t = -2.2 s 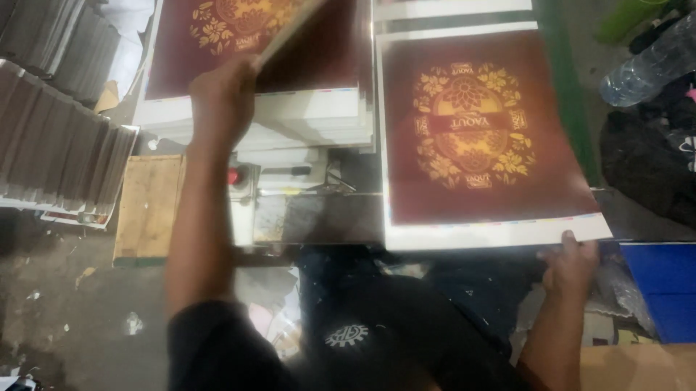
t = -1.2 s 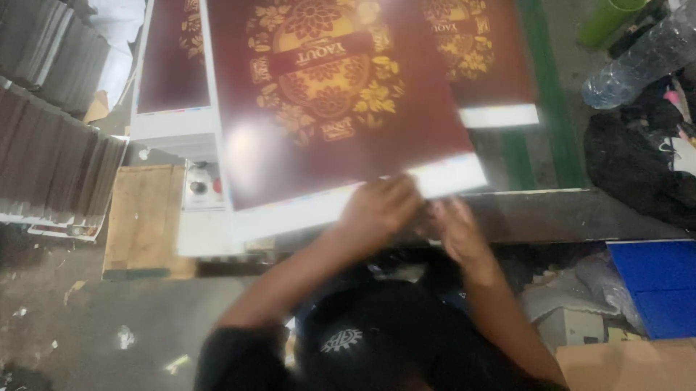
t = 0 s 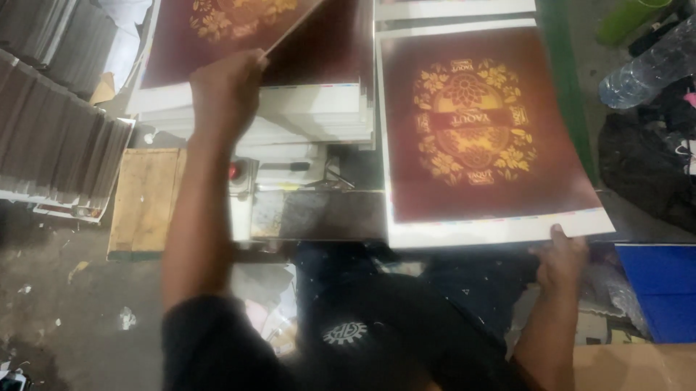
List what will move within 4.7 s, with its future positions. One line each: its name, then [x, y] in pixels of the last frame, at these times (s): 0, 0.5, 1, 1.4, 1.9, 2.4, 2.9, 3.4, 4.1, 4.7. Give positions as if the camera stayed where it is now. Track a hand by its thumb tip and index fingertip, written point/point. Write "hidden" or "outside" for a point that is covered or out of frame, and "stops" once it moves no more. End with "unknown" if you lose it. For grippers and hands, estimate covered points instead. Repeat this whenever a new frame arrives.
maroon and gold printed sheet: [471, 119] [462, 64] [506, 20] [506, 20] [506, 20] hidden hidden hidden hidden hidden
maroon and gold printed sheet: [245, 11] [277, 20] [338, 45] [424, 67] [470, 122] [463, 102] [480, 56] [480, 56] [480, 56] hidden
maroon and gold printed sheet: [326, 49] [326, 49] [326, 49] [326, 49] [251, 12] [274, 13] [308, 37] [376, 46] [469, 121] [463, 87]
maroon and gold printed sheet: hidden hidden hidden hidden hidden [166, 41] [166, 41] [166, 41] [166, 41] [271, 26]
left hand: [260, 58]/[262, 65] [331, 135]/[326, 126] [433, 217]/[433, 192] [333, 110]/[321, 106] [303, 108]/[292, 93] [317, 110]/[315, 125] [387, 182]/[382, 176] [419, 190]/[414, 172] [303, 111]/[293, 78] [327, 106]/[319, 116]
right hand: [556, 225]/[559, 215] [529, 174]/[527, 169] [460, 196]/[447, 181] [538, 205]/[543, 189] [567, 239]/[574, 223] [548, 202]/[552, 191] [502, 196]/[503, 184] [488, 188]/[483, 177] [567, 239]/[573, 219] [546, 182]/[546, 177]

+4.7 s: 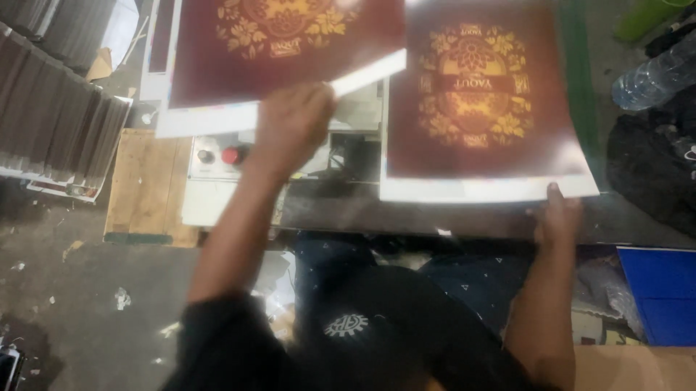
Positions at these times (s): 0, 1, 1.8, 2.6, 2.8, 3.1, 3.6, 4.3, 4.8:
maroon and gold printed sheet: [474, 84] [539, 40] [539, 40] hidden hidden hidden hidden hidden hidden
maroon and gold printed sheet: [288, 9] [405, 61] [480, 116] [479, 46] [479, 46] [479, 46] [479, 46] [479, 46] hidden
maroon and gold printed sheet: [159, 38] [159, 38] [263, 5] [298, 8] [328, 30] [356, 45] [467, 92] [481, 121] [483, 4]
maroon and gold printed sheet: hidden hidden hidden [165, 26] [165, 26] [165, 26] [165, 26] [246, 7] hidden
left hand: [337, 96]/[328, 106] [371, 135]/[361, 128] [308, 91]/[299, 73] [357, 143]/[346, 141] [410, 190]/[402, 182] [430, 213]/[425, 186] [311, 106]/[299, 62] [280, 53]/[286, 71] [340, 170]/[345, 162]
right hand: [552, 184]/[552, 179] [517, 203]/[519, 196] [561, 237]/[562, 229] [525, 189]/[537, 181] [463, 199]/[462, 180] [465, 186]/[457, 179] [555, 230]/[563, 212] [552, 233]/[556, 225] [537, 188]/[528, 183]

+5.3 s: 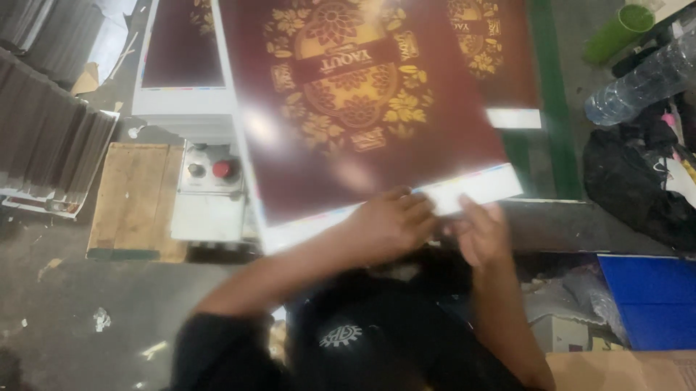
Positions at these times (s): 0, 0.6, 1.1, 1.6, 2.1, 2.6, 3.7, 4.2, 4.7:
maroon and gold printed sheet: [346, 62] [443, 92] [451, 125] [447, 77] [609, 42] [609, 42] hidden hidden hidden
maroon and gold printed sheet: [187, 27] [187, 27] [187, 27] outside [423, 56] [448, 107] [461, 86] [472, 38] [472, 38]
maroon and gold printed sheet: hidden hidden hidden hidden [315, 5] [315, 5] [315, 5] outside [438, 19]
left hand: [422, 233]/[422, 218] [300, 105]/[278, 57] [307, 98]/[284, 58] [296, 83]/[296, 84] [378, 186]/[380, 174] [425, 238]/[423, 209] [318, 104]/[295, 99] [318, 87]/[317, 91] [431, 203]/[428, 173]
right hand: [465, 196]/[459, 190] [543, 240]/[544, 233] [550, 258]/[556, 252] [526, 174]/[525, 170] [447, 198]/[443, 188] [476, 224]/[474, 211] [516, 188]/[521, 182] [479, 179]/[483, 169] [470, 196]/[464, 185]

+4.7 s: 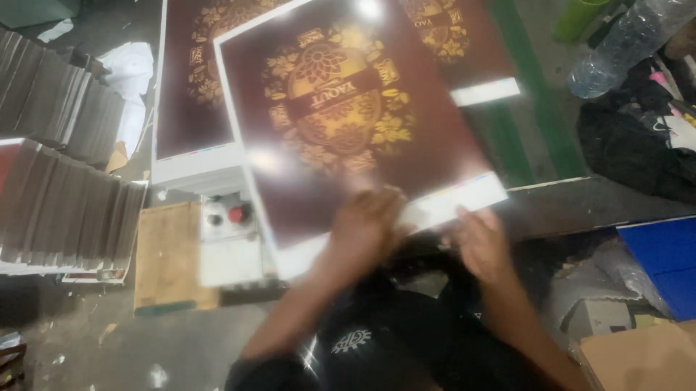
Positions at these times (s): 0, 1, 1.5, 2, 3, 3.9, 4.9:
maroon and gold printed sheet: [337, 100] [450, 117] [435, 67] [435, 67] [435, 67] hidden hidden
maroon and gold printed sheet: [201, 60] [247, 38] [246, 38] [344, 81] [458, 123] [433, 56] hidden
maroon and gold printed sheet: hidden hidden [326, 85] [326, 85] [243, 39] [292, 65] [452, 129]
left hand: [415, 231]/[404, 203] [306, 144]/[287, 124] [278, 112]/[279, 120] [436, 226]/[435, 209] [294, 138]/[283, 130] [379, 179]/[373, 178] [296, 151]/[279, 122]
right hand: [462, 210]/[455, 200] [556, 215]/[557, 208] [525, 153]/[536, 147] [447, 205]/[432, 195] [564, 216]/[569, 208] [467, 197]/[465, 185] [569, 232]/[572, 215]

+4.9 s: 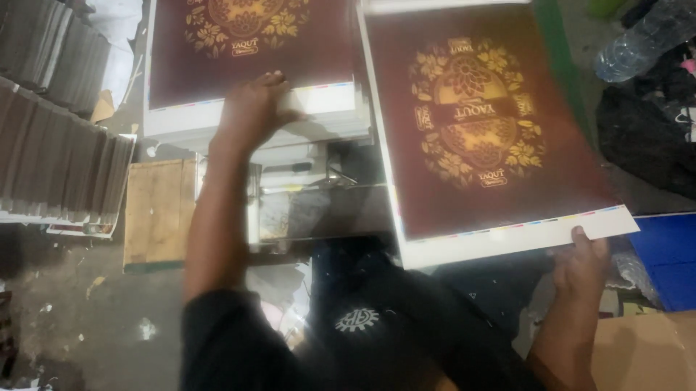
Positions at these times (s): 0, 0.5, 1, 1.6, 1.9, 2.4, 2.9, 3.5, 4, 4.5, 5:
maroon and gold printed sheet: [475, 112] [462, 99] [467, 57] [467, 57] [467, 57] [467, 57] hidden hidden hidden hidden hidden
maroon and gold printed sheet: [246, 9] [243, 15] [293, 31] [392, 75] [450, 95] [473, 121] [459, 80] [491, 22] [491, 22] [491, 22] hidden
maroon and gold printed sheet: hidden [227, 8] [227, 8] [227, 8] [227, 8] [227, 8] [228, 19] [335, 49] [424, 86] [475, 121] [460, 91]
maroon and gold printed sheet: hidden hidden hidden hidden hidden hidden [329, 63] [329, 63] [329, 63] [241, 17] [257, 13]
left hand: [301, 120]/[284, 86] [278, 77]/[278, 82] [373, 170]/[367, 166] [361, 168]/[354, 144] [311, 119]/[271, 83] [308, 119]/[276, 93] [276, 79]/[275, 85] [436, 213]/[433, 203] [317, 117]/[311, 104] [293, 107]/[273, 102] [292, 96]/[291, 104]
right hand: [576, 228]/[581, 212] [543, 197]/[546, 186] [500, 196]/[502, 183] [511, 201]/[516, 182] [555, 222]/[557, 211] [565, 232]/[567, 224] [543, 183]/[543, 175] [464, 204]/[445, 206] [534, 214]/[534, 203] [565, 237]/[565, 229] [544, 192]/[547, 184]

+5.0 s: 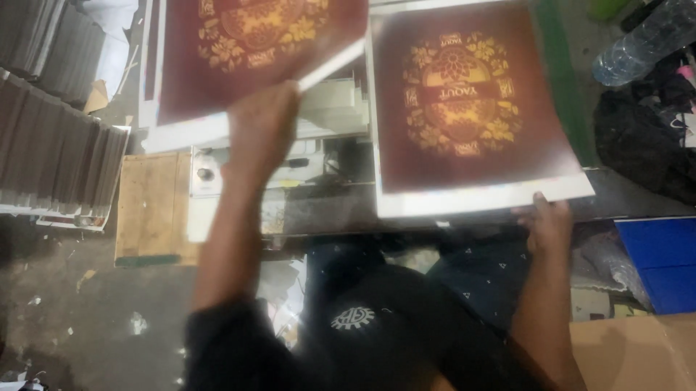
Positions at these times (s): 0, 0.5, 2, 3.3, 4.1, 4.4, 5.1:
maroon and gold printed sheet: [459, 93] [466, 50] [466, 50] hidden hidden hidden hidden
maroon and gold printed sheet: [261, 11] [306, 46] [465, 121] [508, 30] [508, 30] hidden hidden
maroon and gold printed sheet: hidden [170, 43] [244, 21] [396, 81] [468, 122] [457, 103] [487, 32]
maroon and gold printed sheet: hidden hidden [328, 60] [328, 60] [239, 21] [253, 21] [331, 48]
left hand: [293, 95]/[292, 103] [396, 186]/[386, 184] [272, 66]/[277, 86] [341, 131]/[341, 123] [268, 63]/[273, 65] [286, 78]/[289, 94] [429, 212]/[432, 195]
right hand: [537, 194]/[540, 186] [474, 204]/[475, 189] [542, 230]/[542, 222] [518, 205]/[516, 194] [555, 234]/[557, 227] [546, 204]/[548, 196] [462, 204]/[446, 191]

